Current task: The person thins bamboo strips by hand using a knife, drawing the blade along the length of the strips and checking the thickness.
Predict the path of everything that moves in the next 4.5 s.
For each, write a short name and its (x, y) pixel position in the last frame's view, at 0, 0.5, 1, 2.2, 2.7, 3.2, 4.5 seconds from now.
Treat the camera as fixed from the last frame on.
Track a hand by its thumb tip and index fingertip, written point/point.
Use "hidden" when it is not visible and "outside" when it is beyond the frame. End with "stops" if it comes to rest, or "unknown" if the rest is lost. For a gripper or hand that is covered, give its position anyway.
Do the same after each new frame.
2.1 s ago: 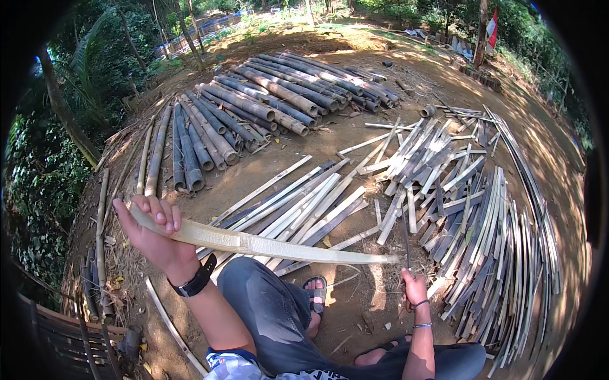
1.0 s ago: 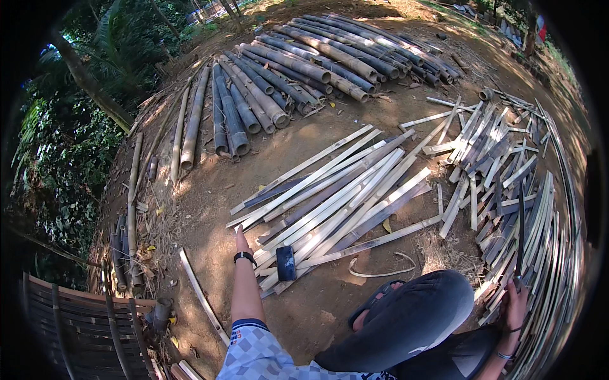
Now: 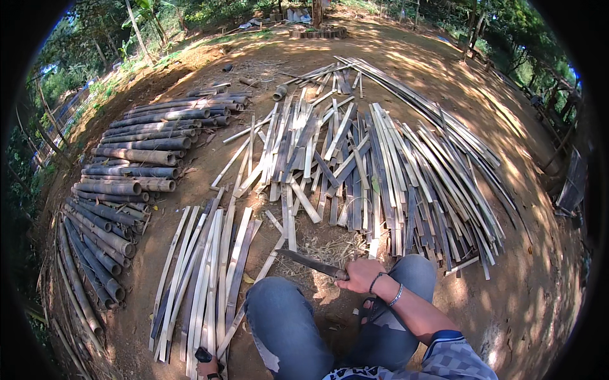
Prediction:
machete-style knife: (314, 265) (332, 241) (394, 229) (502, 270) (502, 280) (499, 279) (490, 266)
tan bamboo strip with dark back: hidden (426, 221) (426, 221) (420, 212) (432, 204) (445, 227) (446, 201)
left hand: (215, 357)/(199, 365) (201, 256)/(184, 235) (306, 258)/(299, 239) (407, 249)/(401, 238) (414, 227)/(414, 228) (404, 259)/(409, 257) (322, 146)/(346, 167)
right hand: (340, 284)/(355, 276) (331, 268)/(347, 269) (388, 263)/(384, 267) (506, 298)/(499, 286) (502, 299)/(497, 291) (498, 288)/(494, 285) (483, 275)/(481, 269)

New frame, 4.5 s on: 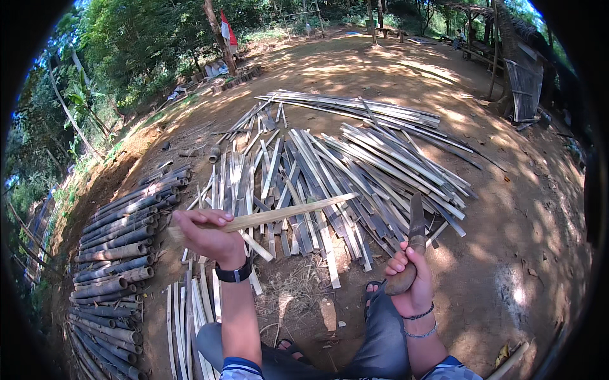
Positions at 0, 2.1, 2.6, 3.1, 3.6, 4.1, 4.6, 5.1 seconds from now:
machete-style knife: (416, 237) (237, 276) (211, 281) (229, 297) (242, 290) (240, 306) (224, 312) (242, 302)
tan bamboo strip with dark back: (276, 215) hidden hidden (195, 294) (171, 304) (181, 306) (189, 304) (200, 302)
right hand: (411, 250)/(407, 244) (251, 301)/(260, 308) (236, 313)/(245, 317) (261, 322)/(270, 328) (273, 329)/(279, 330) (260, 340)/(270, 340) (257, 344)/(265, 343) (268, 328)/(277, 333)

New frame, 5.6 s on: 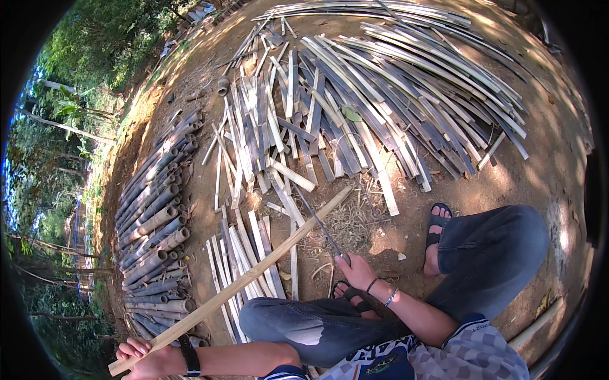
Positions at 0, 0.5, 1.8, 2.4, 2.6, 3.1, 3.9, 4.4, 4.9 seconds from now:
machete-style knife: (322, 226) (330, 224) (331, 223) (306, 250) (337, 226) (328, 235) (347, 225) (339, 223) (329, 236)
tan bamboo strip with dark back: (243, 280) (244, 270) (249, 266) (257, 278) (254, 278) stops
left hand: (116, 376)/(125, 355) (112, 354)/(121, 340) (112, 356)/(124, 344) outside/(129, 370) outside/(128, 369) (114, 369)/(127, 359) stops
right hand: (336, 263)/(343, 268) (337, 257)/(346, 263) (341, 253)/(350, 259) (333, 271)/(343, 274) (345, 256)/(353, 263) (344, 258)/(353, 265) (351, 247)/(359, 257) (350, 246)/(358, 256) (340, 266)/(350, 272)

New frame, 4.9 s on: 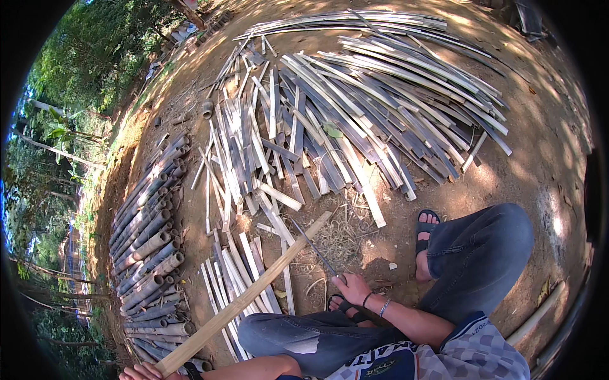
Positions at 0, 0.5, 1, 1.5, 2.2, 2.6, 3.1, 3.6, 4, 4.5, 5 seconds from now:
machete-style knife: (319, 253) (318, 259) (333, 249) (315, 252) (327, 245) (332, 243) (339, 239) (345, 248) stops
tan bamboo strip with dark back: (245, 298) (246, 309) (243, 311) (242, 307) (241, 306) (242, 306) (243, 303) (214, 330) (214, 331) (213, 333) (180, 351)
left hand: outside outside outside outside/(128, 372) outside/(127, 371) outside/(126, 373) outside/(128, 370) outside outside/(133, 379) outside/(135, 379) outside/(123, 372)
right hand: (332, 281)/(342, 286) (333, 276)/(342, 280) (340, 266)/(348, 276) (332, 274)/(340, 278) (337, 266)/(344, 272) (339, 263)/(347, 275) (343, 264)/(352, 270) outside (497, 377)/outside outside (397, 358)/(339, 359)

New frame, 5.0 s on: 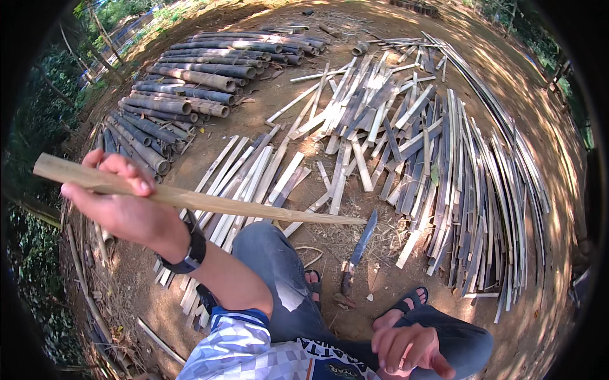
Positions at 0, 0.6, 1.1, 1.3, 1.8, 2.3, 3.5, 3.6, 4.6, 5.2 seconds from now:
machete-style knife: (359, 252) (359, 252) (354, 243) (364, 238) (360, 241) (380, 232) (330, 244) (337, 237) (305, 226) (352, 219)
tan bamboo strip with dark back: (214, 203) (361, 121) (363, 122) (410, 116) (238, 222) (260, 222) (297, 217) (300, 216) (283, 234) (284, 221)
left hand: (69, 183)/(96, 153) (288, 152)/(273, 16) (337, 136)/outside (349, 127)/outside (255, 145)/(42, 152) (54, 178)/(79, 141) (80, 188)/(123, 211) (80, 188)/(124, 211) (39, 238)/(78, 255) (38, 201)/(74, 219)
right hand: (444, 363)/(402, 343) (348, 228)/(374, 194) (340, 269)/(351, 270) (342, 270)/(359, 271) (342, 262)/(352, 266) (349, 257)/(353, 257) (327, 271)/(323, 279) (328, 270)/(324, 279) (316, 269)/(314, 277) (337, 255)/(330, 266)

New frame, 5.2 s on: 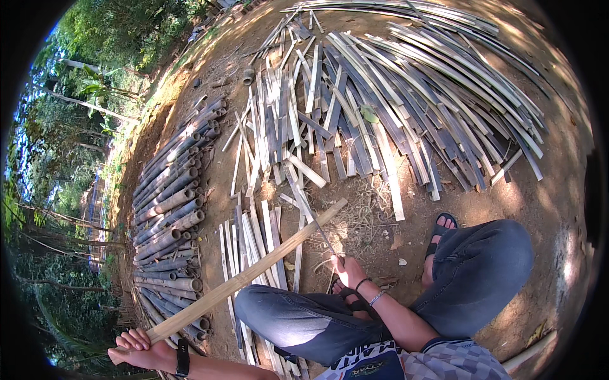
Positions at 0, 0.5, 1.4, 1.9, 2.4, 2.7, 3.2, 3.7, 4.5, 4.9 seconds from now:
machete-style knife: (317, 224) (335, 232) (321, 240) (335, 232) (327, 237) (327, 236) (335, 229) (343, 236) (339, 234) (232, 281)
left hand: (109, 350)/(128, 347) (104, 334)/(122, 332) (93, 328)/(110, 329) (94, 326)/(112, 328) (92, 328)/(109, 327) (92, 327)/(110, 328) (91, 325)/(109, 326) (89, 326)/(106, 327) (93, 332)/(111, 334) (94, 340)/(113, 341)
right hand: (329, 260)/(338, 269) (339, 256)/(344, 267) (333, 259)/(339, 270) (336, 252)/(342, 266) (336, 254)/(341, 265) (335, 254)/(341, 263) (337, 254)/(343, 260) (341, 256)/(346, 264) (338, 252)/(343, 263) (270, 308)/(283, 306)

